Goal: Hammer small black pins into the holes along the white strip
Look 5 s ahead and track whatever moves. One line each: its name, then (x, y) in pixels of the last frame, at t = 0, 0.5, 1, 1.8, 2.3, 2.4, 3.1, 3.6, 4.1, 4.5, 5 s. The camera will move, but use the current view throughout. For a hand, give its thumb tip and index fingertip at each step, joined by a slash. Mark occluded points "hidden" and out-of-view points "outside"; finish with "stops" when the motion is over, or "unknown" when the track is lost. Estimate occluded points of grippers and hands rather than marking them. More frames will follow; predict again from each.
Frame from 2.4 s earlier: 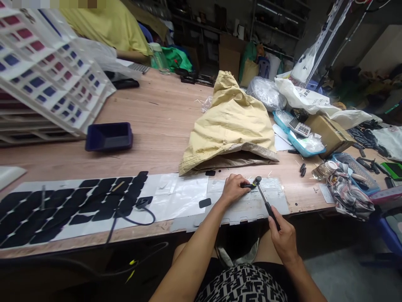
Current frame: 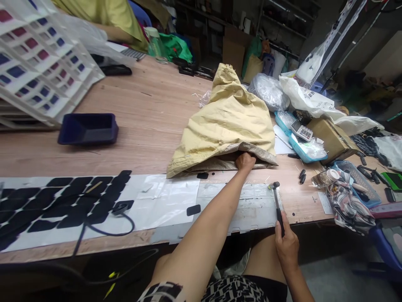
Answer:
small black-handled hammer: (278, 206) (278, 207) (279, 207) (262, 211) (266, 207) (273, 206) (277, 208) stops
oblong black plastic piece: hidden (243, 184) (244, 191) (242, 190) (244, 189) (244, 190) (238, 237) hidden hidden hidden hidden
left hand: (253, 158)/(252, 159) (239, 187)/(238, 186) (246, 194)/(246, 189) (245, 192)/(246, 189) (244, 192)/(246, 189) (244, 192)/(246, 189) (239, 254)/(244, 241) (252, 157)/(252, 158) (249, 161)/(249, 163) (247, 163)/(247, 159) (245, 158)/(243, 159)
right hand: (279, 223)/(282, 212) (279, 223)/(282, 212) (280, 223)/(282, 211) (266, 229)/(265, 214) (271, 225)/(271, 212) (276, 224)/(278, 212) (278, 223)/(282, 212) stops

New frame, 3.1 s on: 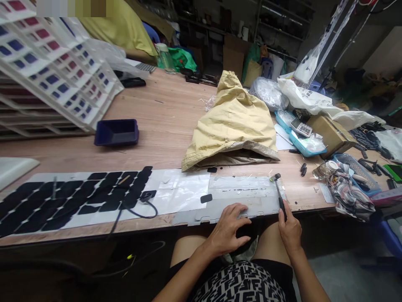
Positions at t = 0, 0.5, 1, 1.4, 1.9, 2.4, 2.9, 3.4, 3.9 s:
small black-handled hammer: (280, 197) (281, 196) (281, 197) (281, 197) (281, 196) (282, 197) (269, 201) (264, 201) (283, 196)
left hand: (247, 235)/(251, 224) (256, 153)/(255, 154) (253, 156)/(253, 158) (251, 158)/(251, 155) (249, 154)/(248, 155) (249, 187)/(251, 183) stops
right hand: (282, 211)/(285, 201) (282, 211)/(284, 201) (282, 210)/(284, 202) (283, 210)/(285, 201) (282, 211)/(285, 201) (283, 209)/(285, 200) (273, 216)/(273, 204) (268, 217)/(267, 204) (285, 210)/(287, 201)

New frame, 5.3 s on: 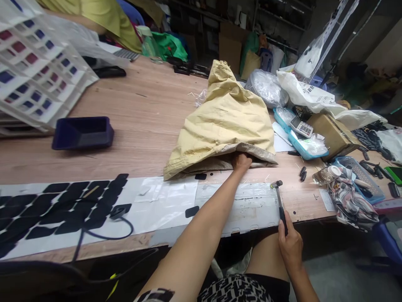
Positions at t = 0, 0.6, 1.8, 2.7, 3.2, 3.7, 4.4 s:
small black-handled hammer: (281, 206) (281, 205) (258, 212) (283, 205) stops
oblong black plastic piece: hidden (243, 191) (241, 189) (242, 239) hidden hidden hidden
right hand: (282, 222)/(285, 211) (282, 222)/(285, 211) (263, 232)/(262, 216) (284, 222)/(288, 211) stops

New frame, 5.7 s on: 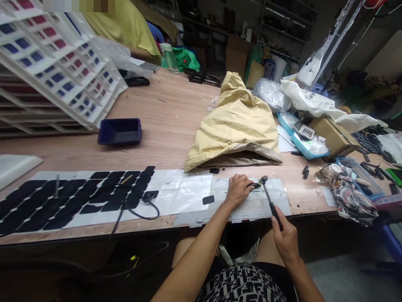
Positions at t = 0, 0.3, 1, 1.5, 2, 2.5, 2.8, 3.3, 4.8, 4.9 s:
small black-handled hammer: (271, 202) (266, 203) (285, 200) (285, 201) (284, 200) (284, 200) (285, 201) (271, 204) (284, 200) (285, 200)
oblong black plastic piece: (254, 185) (253, 185) (258, 220) hidden hidden hidden hidden hidden hidden hidden
left hand: (253, 186)/(255, 184) (253, 186)/(255, 184) (253, 220)/(257, 216) (257, 181)/(259, 177) (267, 159)/(262, 161) (251, 189)/(251, 187) (252, 190)/(252, 187) (252, 189)/(253, 186) (250, 236)/(255, 229) (257, 214)/(259, 211)
right hand: (274, 219)/(274, 206) (271, 218)/(270, 206) (286, 214)/(288, 204) (285, 214)/(288, 204) (285, 214)/(287, 205) (285, 215)/(287, 205) (285, 215)/(287, 204) (274, 220)/(274, 206) (287, 214)/(288, 204) (286, 214)/(288, 204)

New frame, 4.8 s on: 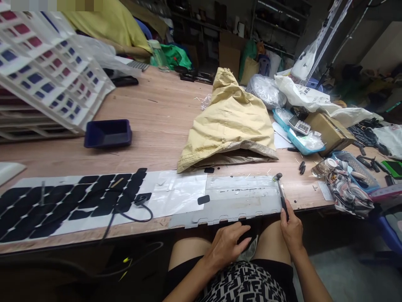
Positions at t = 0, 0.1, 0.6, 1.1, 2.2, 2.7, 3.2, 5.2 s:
small black-handled hammer: (282, 196) (283, 196) (282, 196) (283, 196) (268, 200) (267, 200) (271, 196) (282, 196)
oblong black plastic piece: hidden hidden hidden (252, 158) (249, 182) (250, 182) (251, 181) hidden
left hand: (248, 233)/(253, 226) (254, 212)/(257, 208) (259, 154)/(256, 155) (254, 161)/(252, 161) (250, 185)/(250, 181) stops
right hand: (285, 210)/(286, 200) (284, 210)/(286, 200) (283, 210)/(286, 200) (284, 210)/(287, 201) (273, 215)/(272, 202) (271, 215)/(270, 202) (275, 212)/(275, 200) (284, 210)/(286, 200)

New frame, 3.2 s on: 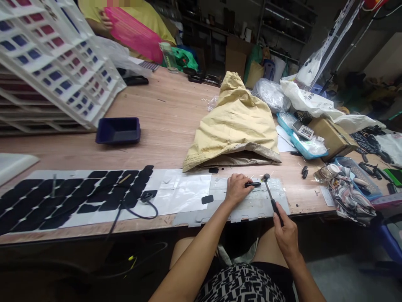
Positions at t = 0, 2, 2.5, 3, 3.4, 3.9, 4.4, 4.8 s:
small black-handled hammer: (273, 200) (283, 200) (284, 201) (284, 200) (284, 200) (283, 201) (267, 203) (262, 203)
right hand: (276, 215)/(276, 203) (285, 214)/(287, 204) (285, 214)/(287, 204) (285, 214)/(287, 204) (286, 214)/(288, 204) (284, 215)/(285, 204) (272, 218)/(271, 205) (269, 218)/(266, 205)

